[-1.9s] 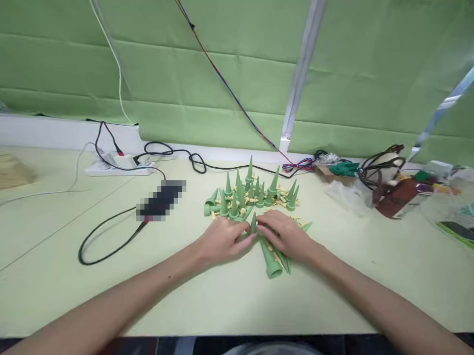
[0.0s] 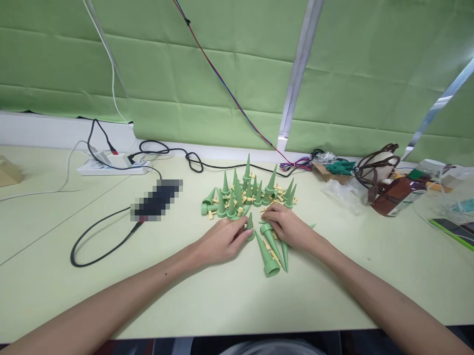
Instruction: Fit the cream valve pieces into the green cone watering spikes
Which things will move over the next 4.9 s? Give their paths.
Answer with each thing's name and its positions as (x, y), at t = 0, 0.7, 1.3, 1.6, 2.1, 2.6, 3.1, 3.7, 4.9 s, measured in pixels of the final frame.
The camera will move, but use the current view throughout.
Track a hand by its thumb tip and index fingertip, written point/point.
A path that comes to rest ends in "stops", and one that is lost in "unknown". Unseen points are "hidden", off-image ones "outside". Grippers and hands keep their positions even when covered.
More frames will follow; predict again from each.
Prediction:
green cone watering spike: (250, 226) (250, 226) (247, 221) (245, 218) (246, 219) (246, 219) (246, 221) (244, 217) (247, 221)
cream valve piece: (264, 218) (262, 218) (263, 212) (256, 222) (254, 223) (255, 224) stops
left hand: (252, 230)/(247, 238) (251, 231)/(247, 238) (250, 223)/(241, 231) (249, 221)/(248, 222) (249, 223)/(249, 222) (250, 225)/(249, 222) (249, 228)/(248, 227) (247, 223)/(242, 229) (249, 228)/(251, 227)
right hand: (268, 218)/(261, 223) (268, 219)/(263, 223) (268, 213)/(263, 215) (262, 223)/(254, 222) (261, 225)/(253, 224) (261, 225)/(253, 225) (260, 226)/(255, 228) (263, 222)/(255, 219) (260, 229)/(255, 230)

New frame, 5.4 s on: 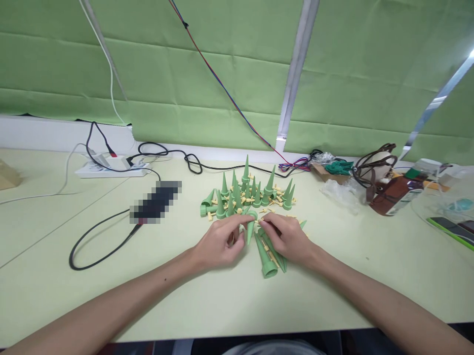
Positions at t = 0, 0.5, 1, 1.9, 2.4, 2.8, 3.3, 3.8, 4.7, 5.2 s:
left hand: (241, 236)/(256, 221) (246, 224)/(246, 226) (248, 228)/(236, 241) (252, 235)/(240, 237) (246, 229)/(256, 219) (244, 232)/(250, 212) (246, 219)/(245, 251) (253, 231)/(249, 239) (250, 233)/(261, 226) (251, 229)/(254, 214)

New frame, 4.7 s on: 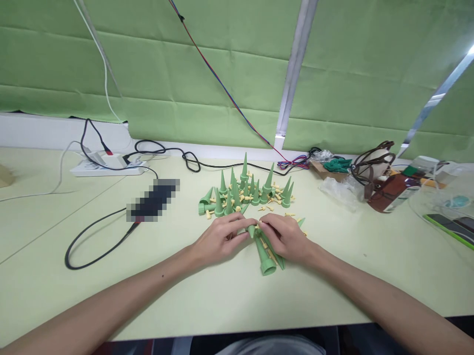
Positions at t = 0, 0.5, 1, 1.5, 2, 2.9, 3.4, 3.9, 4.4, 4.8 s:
left hand: (248, 232)/(259, 225) (250, 227)/(252, 212) (251, 221)/(241, 237) (253, 225)/(244, 234) (251, 228)/(248, 227) (240, 230)/(251, 232) (244, 227)/(255, 224) (251, 222)/(241, 244) (251, 226)/(250, 239) (251, 230)/(250, 238)
right hand: (262, 225)/(260, 233) (262, 223)/(261, 230) (263, 222)/(258, 227) (263, 222)/(258, 227) (264, 223)/(261, 230) (262, 225)/(269, 238) (264, 217)/(262, 228) (266, 218)/(262, 224) (262, 220)/(259, 227) (261, 221)/(259, 230)

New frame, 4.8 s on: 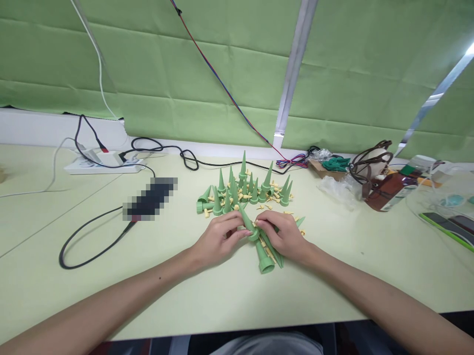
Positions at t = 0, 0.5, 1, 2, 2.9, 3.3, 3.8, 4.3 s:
green cone watering spike: (249, 225) (251, 228) (250, 228) (253, 224) (253, 233) (252, 228) (253, 229) (257, 231)
green cone spike with cream valve: (264, 257) (264, 257) (264, 257) (264, 257) (264, 257) (263, 249) stops
left hand: (249, 229)/(248, 238) (247, 230)/(253, 224) (237, 225)/(252, 222) (245, 223)/(244, 224) (255, 226)/(249, 234) (254, 229)/(250, 230) (252, 235)/(253, 231) (247, 235)/(263, 225)
right hand: (260, 221)/(258, 229) (259, 221)/(257, 228) (259, 222)/(260, 232) (262, 214)/(270, 229) (260, 221)/(262, 231) (262, 220)/(272, 234) stops

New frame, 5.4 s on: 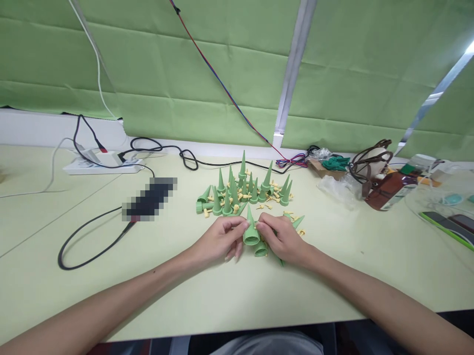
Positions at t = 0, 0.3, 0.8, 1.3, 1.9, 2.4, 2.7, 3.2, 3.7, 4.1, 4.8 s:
green cone watering spike: (250, 230) (250, 228) (249, 227) (254, 231) (248, 222) (248, 221) (248, 220) stops
left hand: (253, 222)/(247, 239) (252, 225)/(245, 239) (252, 232)/(245, 240) (249, 235)/(256, 229) (246, 226)/(251, 232) (248, 225)/(241, 243) (249, 224)/(239, 247) (255, 226)/(251, 242) stops
right hand: (257, 223)/(268, 236) (256, 226)/(270, 238) (256, 226)/(269, 238) (257, 222)/(271, 237) (254, 226)/(271, 237) (253, 228)/(271, 239) (252, 233)/(268, 242) (248, 235)/(261, 244) stops

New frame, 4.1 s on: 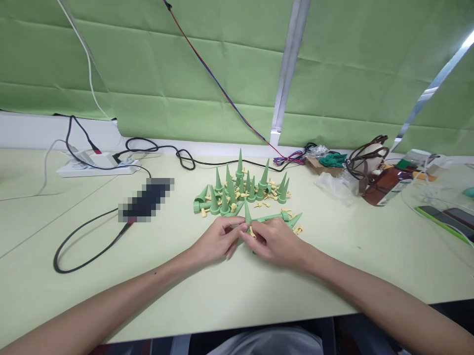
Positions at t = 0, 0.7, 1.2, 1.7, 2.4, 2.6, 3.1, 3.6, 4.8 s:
green cone watering spike: (248, 220) (248, 219) (247, 220) (243, 220) (239, 218) (239, 218) (239, 224) (239, 237) (238, 237)
cream valve piece: (252, 232) (252, 232) (250, 230) (248, 226) (247, 223) (247, 222) (247, 226) (247, 235) (246, 235)
left hand: (250, 223)/(246, 242) (252, 225)/(247, 242) (246, 218)/(244, 240) (248, 219)/(244, 229) (242, 222)/(239, 223) (243, 220)/(239, 221) (245, 220)/(240, 210) (243, 223)/(244, 226) (241, 220)/(240, 230)
right hand: (244, 234)/(256, 244) (244, 233)/(255, 243) (240, 236)/(258, 244) (246, 230)/(266, 241) (255, 219)/(272, 232) (255, 220)/(271, 231) (255, 219)/(269, 230) (255, 219)/(267, 232) (261, 209)/(257, 212)

